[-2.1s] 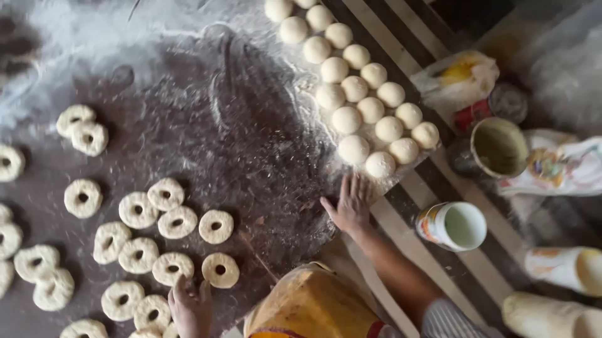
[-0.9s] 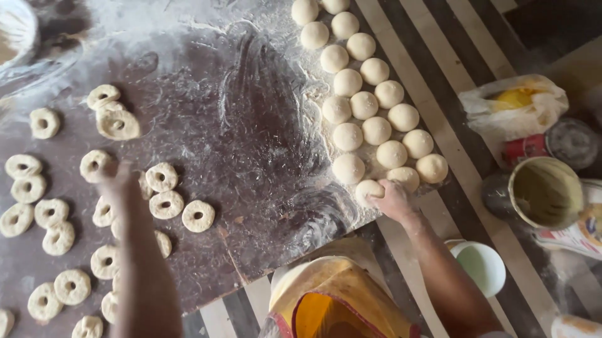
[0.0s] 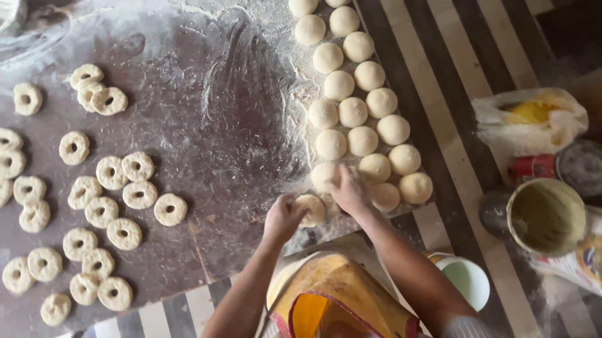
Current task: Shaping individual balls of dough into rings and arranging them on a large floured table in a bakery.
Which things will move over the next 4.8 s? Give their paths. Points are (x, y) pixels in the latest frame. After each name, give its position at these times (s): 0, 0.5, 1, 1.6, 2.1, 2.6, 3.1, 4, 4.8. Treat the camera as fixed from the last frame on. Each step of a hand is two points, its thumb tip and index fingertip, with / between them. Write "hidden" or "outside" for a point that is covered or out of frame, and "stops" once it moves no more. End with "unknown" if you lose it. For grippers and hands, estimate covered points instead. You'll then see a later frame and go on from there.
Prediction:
round piece of dough: (309, 210) (310, 166) (323, 163) (281, 211) (299, 217) (259, 221) (253, 219) (259, 220) (259, 227)
round piece of dough: (325, 177) (375, 169) (391, 188) (330, 186) (341, 191) stops
left hand: (306, 209)/(291, 196) (319, 182)/(313, 167) (324, 164)/(310, 163) (291, 223)/(285, 212) (298, 213)/(284, 210) (239, 202)/(230, 199) (246, 173)/(220, 159) (257, 168)/(235, 154) (280, 193)/(258, 174)
right hand: (328, 177)/(344, 158) (374, 183)/(385, 156) (394, 197)/(400, 172) (344, 198)/(335, 186) (351, 235)/(341, 231) (335, 224)/(326, 213) (355, 234)/(360, 207) (348, 245)/(354, 206) (350, 243)/(357, 203)

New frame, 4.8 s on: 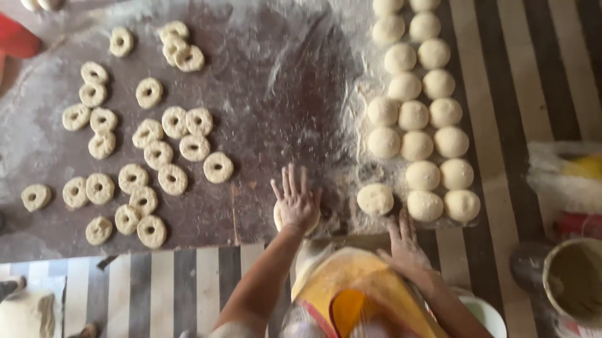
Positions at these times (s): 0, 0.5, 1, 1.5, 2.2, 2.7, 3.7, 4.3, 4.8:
round piece of dough: (295, 215) (302, 215) (308, 216) (302, 213) (300, 215) (305, 209) (332, 194) (326, 203) (316, 208)
left hand: (321, 189)/(304, 166) (300, 181)/(278, 163) (309, 176)/(286, 154) (325, 175)/(305, 151) (322, 192)/(302, 166) (294, 206)/(280, 195) (249, 202)/(239, 193) stops
right hand: (378, 253)/(393, 215) (380, 254)/(395, 214) (377, 256)/(397, 217) (376, 257)/(396, 219) (390, 246)/(395, 218) (388, 243)/(396, 220) (296, 196)/(295, 174) (320, 198)/(328, 182) (274, 182)/(276, 154)

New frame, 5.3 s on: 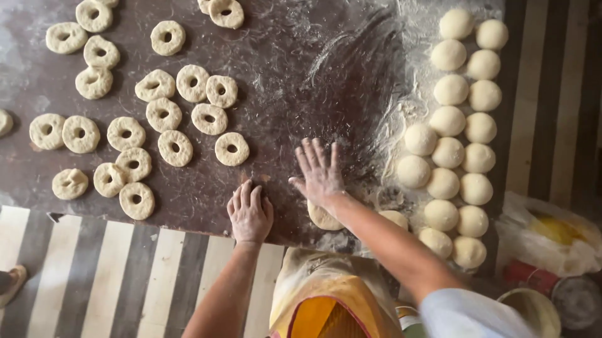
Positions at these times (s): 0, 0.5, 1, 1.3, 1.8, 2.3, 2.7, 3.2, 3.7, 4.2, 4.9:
round piece of dough: (325, 211) (332, 208) (324, 208) (335, 199) (325, 202) (398, 79) (428, 50) stops
round piece of dough: (392, 222) (392, 222) (392, 222) (392, 222) (392, 222) (392, 222) (389, 215) (345, 200) (320, 196) (320, 195) (285, 217)
dough ball: (420, 139) (420, 139) (420, 139) (420, 139) (420, 139) (420, 139) (420, 139) (427, 129) (432, 97) (401, 77) (401, 77)
left hand: (265, 198)/(259, 185) (269, 194)/(263, 182) (270, 192)/(264, 180) (271, 191)/(265, 178) (272, 193)/(265, 180) (273, 194)/(265, 181) (290, 190)/(282, 179) (352, 198)/(348, 190) (322, 192)/(320, 186) (321, 192)/(320, 184) (288, 216)/(283, 207)
right hand: (292, 179)/(301, 148) (298, 205)/(301, 171) (308, 195)/(312, 168) (297, 202)/(299, 174) (338, 202)/(345, 194) (419, 119)/(435, 108) (387, 221)/(406, 203) (425, 137)/(435, 124) (434, 98)/(439, 82) (398, 113)/(425, 90) (348, 201)/(338, 172)

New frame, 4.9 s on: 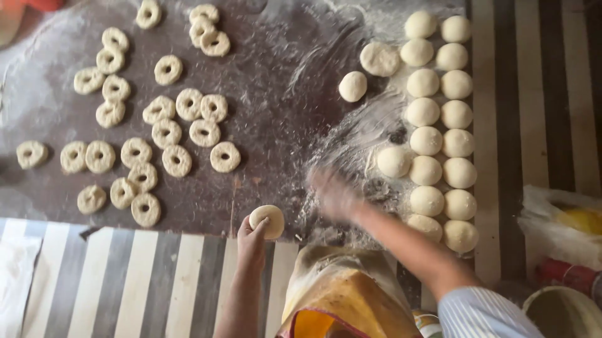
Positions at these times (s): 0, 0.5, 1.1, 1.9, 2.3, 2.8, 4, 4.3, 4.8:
round piece of dough: (267, 222) (310, 205) (318, 207) (321, 201) (325, 201) (329, 208) (323, 209) (320, 217) (318, 213)
left hand: (268, 220)/(265, 213) (297, 206)/(304, 193) (311, 173)/(311, 173) (308, 195)/(305, 185) (319, 170)/(310, 155) (353, 172)/(339, 145) (360, 181)/(350, 155) (353, 194)/(347, 168) (352, 207)/(345, 177)
right hand: (321, 201)/(309, 175) (376, 231)/(381, 209) (368, 239)/(376, 206) (367, 236)/(378, 205) (362, 238)/(380, 201) (361, 239)/(380, 204) (354, 249)/(375, 212) (353, 251)/(374, 216) (356, 249)/(377, 209)

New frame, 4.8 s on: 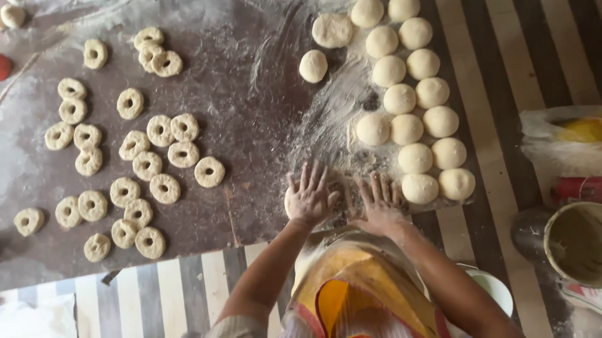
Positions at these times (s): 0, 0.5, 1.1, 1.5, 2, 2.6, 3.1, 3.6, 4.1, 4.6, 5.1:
round piece of dough: (303, 202) (303, 197) (309, 208) (289, 213) (289, 210) (297, 209) (298, 214) (303, 211) (327, 62) (328, 31) (334, 21)
left hand: (334, 186)/(319, 159) (341, 183)/(328, 155) (314, 182)/(294, 159) (243, 211)/(226, 197) (238, 206)/(224, 196) (240, 207)/(228, 198) (239, 207)/(229, 198) (242, 202)/(233, 192) (254, 177)/(241, 171) (252, 170)/(240, 164) (255, 171)/(244, 165)
right hand: (351, 225)/(361, 180) (349, 231)/(359, 184) (342, 215)/(352, 176) (260, 188)/(260, 158) (249, 189)/(246, 159) (255, 220)/(249, 190) (267, 206)/(262, 178) (306, 208)/(309, 200) (335, 49)/(336, 44) (336, 33)/(349, 19) (343, 21)/(346, 7)

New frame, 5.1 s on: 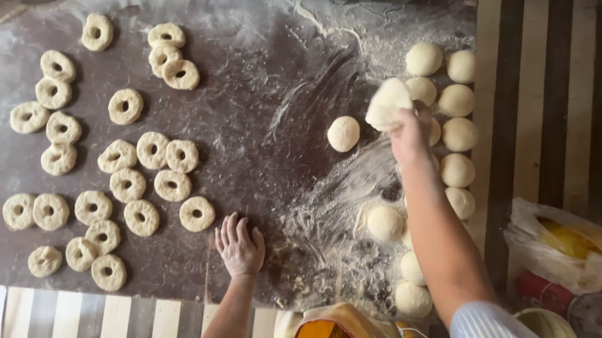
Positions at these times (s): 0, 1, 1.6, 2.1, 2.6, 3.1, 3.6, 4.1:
round piece of dough: (389, 102) (322, 200) (327, 202) (329, 209) (330, 203) (320, 197) (304, 188) (306, 157)
right hand: (400, 110)/(406, 94) (327, 205)/(334, 204) (331, 200)/(335, 187) (287, 191)/(300, 162) (272, 207)/(282, 171) (321, 190)/(336, 167) (312, 195)/(315, 183) (376, 217)/(392, 206)

